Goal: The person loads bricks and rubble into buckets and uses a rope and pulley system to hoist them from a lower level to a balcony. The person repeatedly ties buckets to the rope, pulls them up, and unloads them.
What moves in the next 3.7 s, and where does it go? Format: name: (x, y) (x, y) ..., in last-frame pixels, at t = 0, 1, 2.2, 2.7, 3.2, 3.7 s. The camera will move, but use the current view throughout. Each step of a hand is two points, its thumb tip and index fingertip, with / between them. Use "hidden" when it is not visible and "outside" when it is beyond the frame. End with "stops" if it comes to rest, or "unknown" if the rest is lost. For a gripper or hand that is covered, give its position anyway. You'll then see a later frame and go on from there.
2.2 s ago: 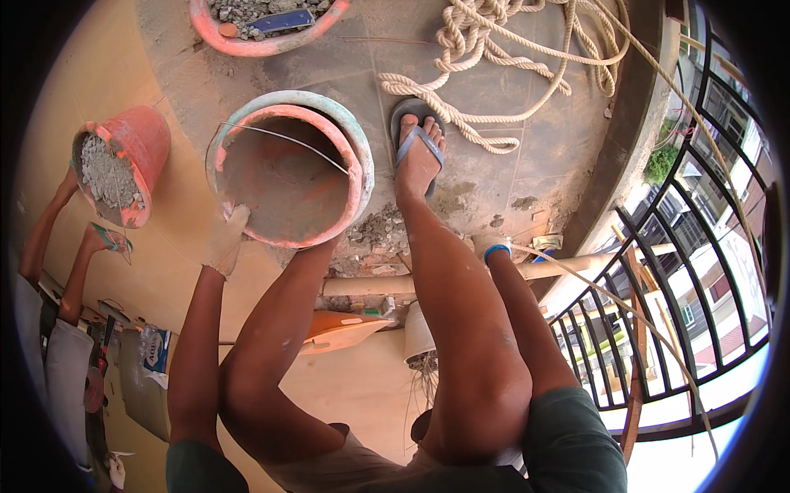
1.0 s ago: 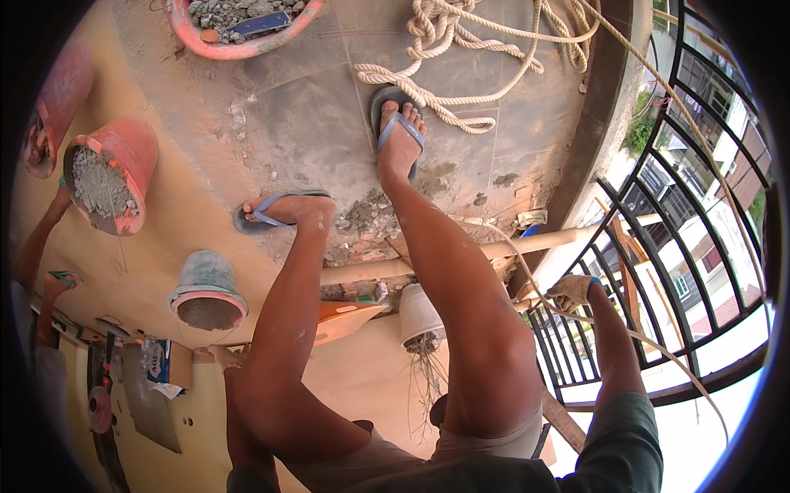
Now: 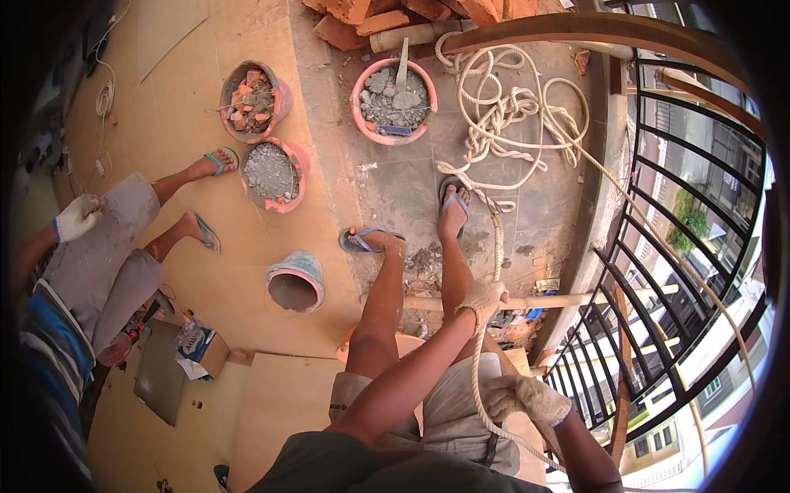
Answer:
pink bucket of grey rubble: (274, 174) (274, 174) (417, 180) (417, 181) stops
thick hoisting rope with metal hook: (481, 333) (415, 185) (448, 217) (451, 209) (434, 212) (442, 234)
left hand: (502, 284)/(503, 288) (303, 234)/(294, 221) (394, 192)/(425, 182) (394, 183)/(421, 189) (397, 168)/(411, 174) (416, 190)/(420, 195)
right hand: (514, 372)/(493, 375) (398, 148)/(394, 152) (417, 204)/(421, 205) (424, 196)/(428, 199) (419, 207)/(428, 204) (445, 308)/(478, 279)

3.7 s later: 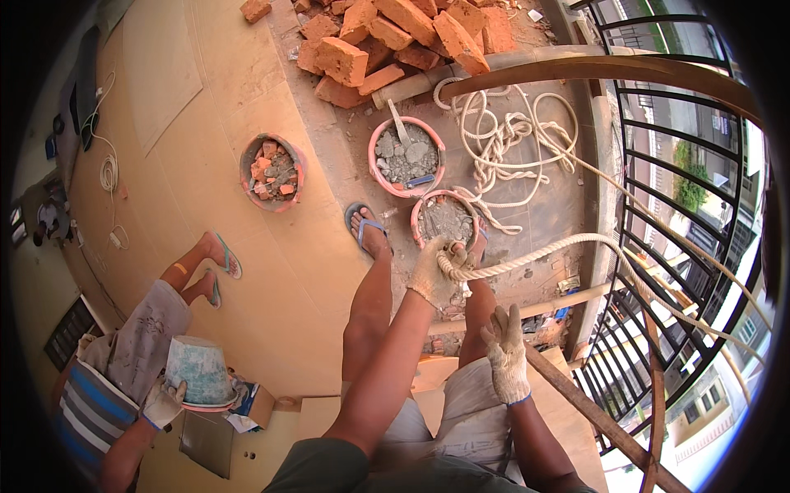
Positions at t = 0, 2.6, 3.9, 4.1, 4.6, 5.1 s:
pink bucket of grey rubble: (446, 222) hidden (715, 225) (699, 213) (677, 203) (641, 195)
pink bucket of rubble with a stick: (406, 157) hidden (694, 240) (680, 232) (665, 225) (636, 212)

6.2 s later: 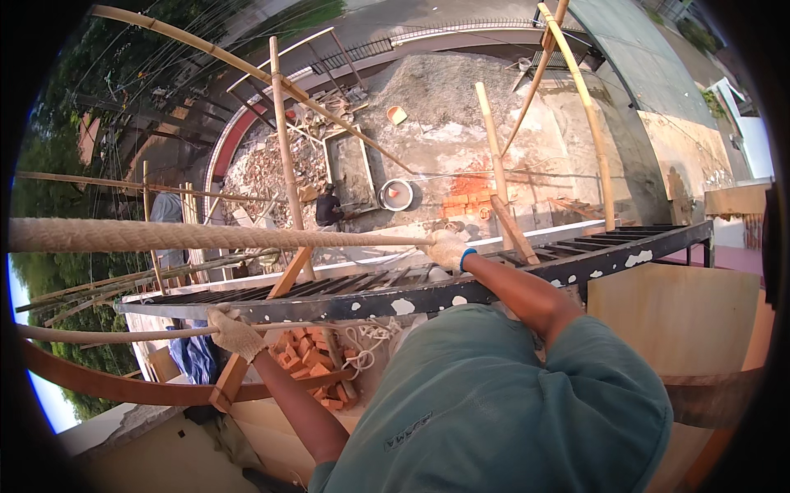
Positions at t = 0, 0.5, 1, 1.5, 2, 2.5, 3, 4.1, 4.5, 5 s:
thick hoisting rope with metal hook: (204, 332) (312, 308) (318, 309) (338, 312) (292, 275) (173, 381) (186, 334) (366, 321) (367, 318) (363, 314)
left hand: (213, 311)/(227, 308) (196, 317)/(213, 318) (177, 330)/(200, 339) (112, 353)/(136, 362) (118, 398)/(116, 358) (178, 376)/(196, 357) (198, 337)/(220, 329) (356, 312)/(354, 296) stops
right hand: (424, 249)/(426, 251) (413, 278)/(422, 279) (437, 264)/(442, 266) (421, 270)/(422, 268) (396, 245)/(400, 242) (442, 237)/(443, 233) (461, 248)/(469, 244) (431, 267)/(440, 274) stops

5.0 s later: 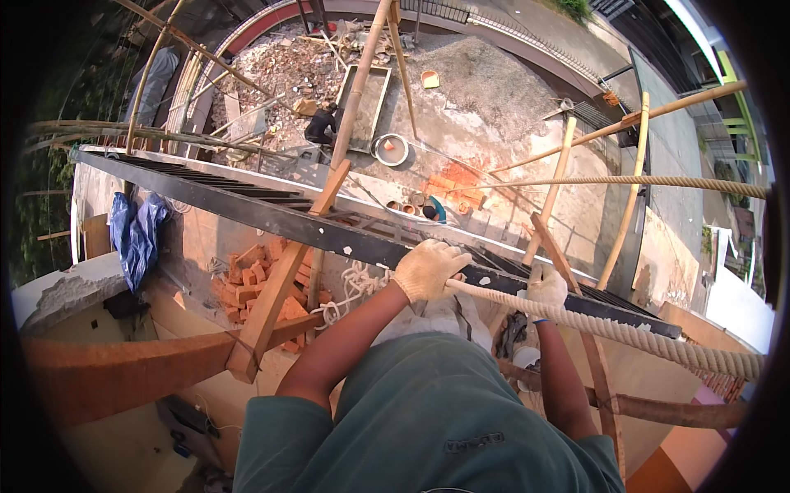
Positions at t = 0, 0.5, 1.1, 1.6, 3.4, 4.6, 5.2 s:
thick hoisting rope with metal hook: (467, 288) (470, 288) (467, 287) (469, 281) (494, 343) (539, 399) (455, 407)
left hand: (456, 278)/(463, 260) (454, 281)/(462, 261) (457, 277)/(460, 263) (459, 271)/(456, 262) (489, 335)/(495, 326) (391, 332)/(395, 328) (386, 342)/(390, 336)

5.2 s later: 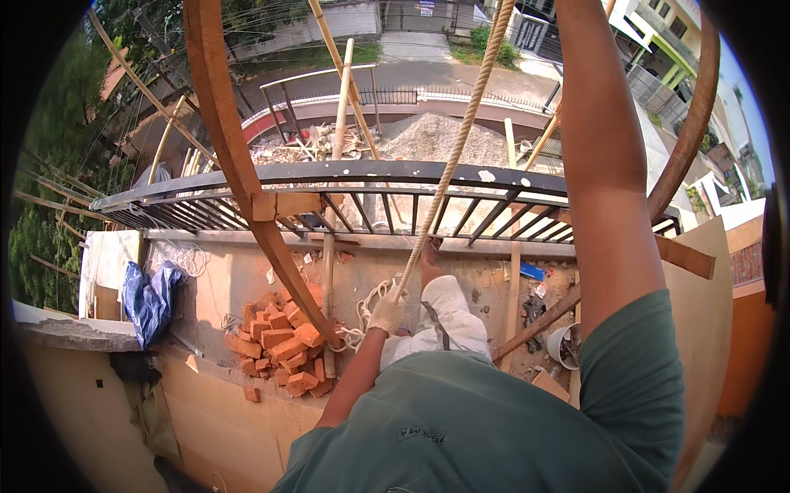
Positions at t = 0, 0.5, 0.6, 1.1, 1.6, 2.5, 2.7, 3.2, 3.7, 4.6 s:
thick hoisting rope with metal hook: (444, 185) (450, 149) (461, 90) outside (514, 107) (463, 123) (527, 115) (548, 21) (516, 10) (529, 47)
left hand: (399, 296)/(403, 292) (400, 281)/(401, 278) (404, 269)/(403, 263) unknown

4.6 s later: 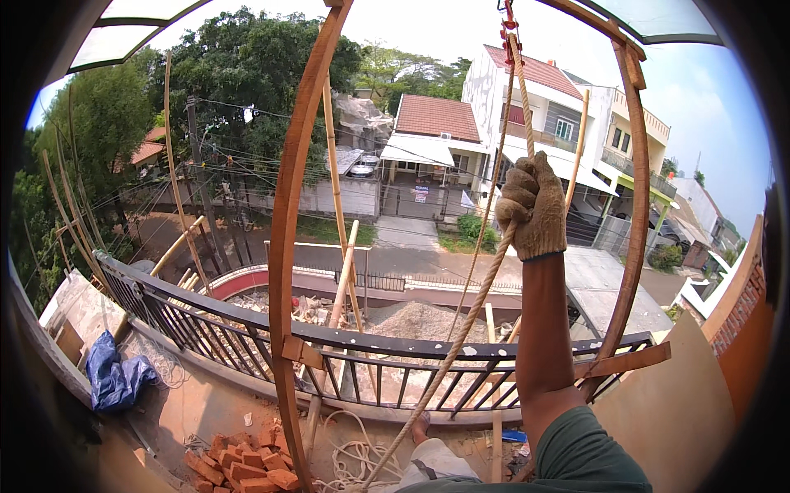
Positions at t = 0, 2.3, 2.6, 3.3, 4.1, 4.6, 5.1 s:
thick hoisting rope with metal hook: (500, 253) (460, 398) (453, 340) (432, 344) (477, 236) (395, 257) (399, 371)
pink bucket of wet mortar: hidden hidden hidden (449, 335) (452, 286) (484, 234) (489, 466)
pink bucket of wet mortar: hidden hidden (442, 311) (466, 323) (489, 277) (513, 220) (519, 441)
left hand: (373, 481)/(363, 475) (417, 439)/(414, 457) (387, 451)/(388, 465) unknown

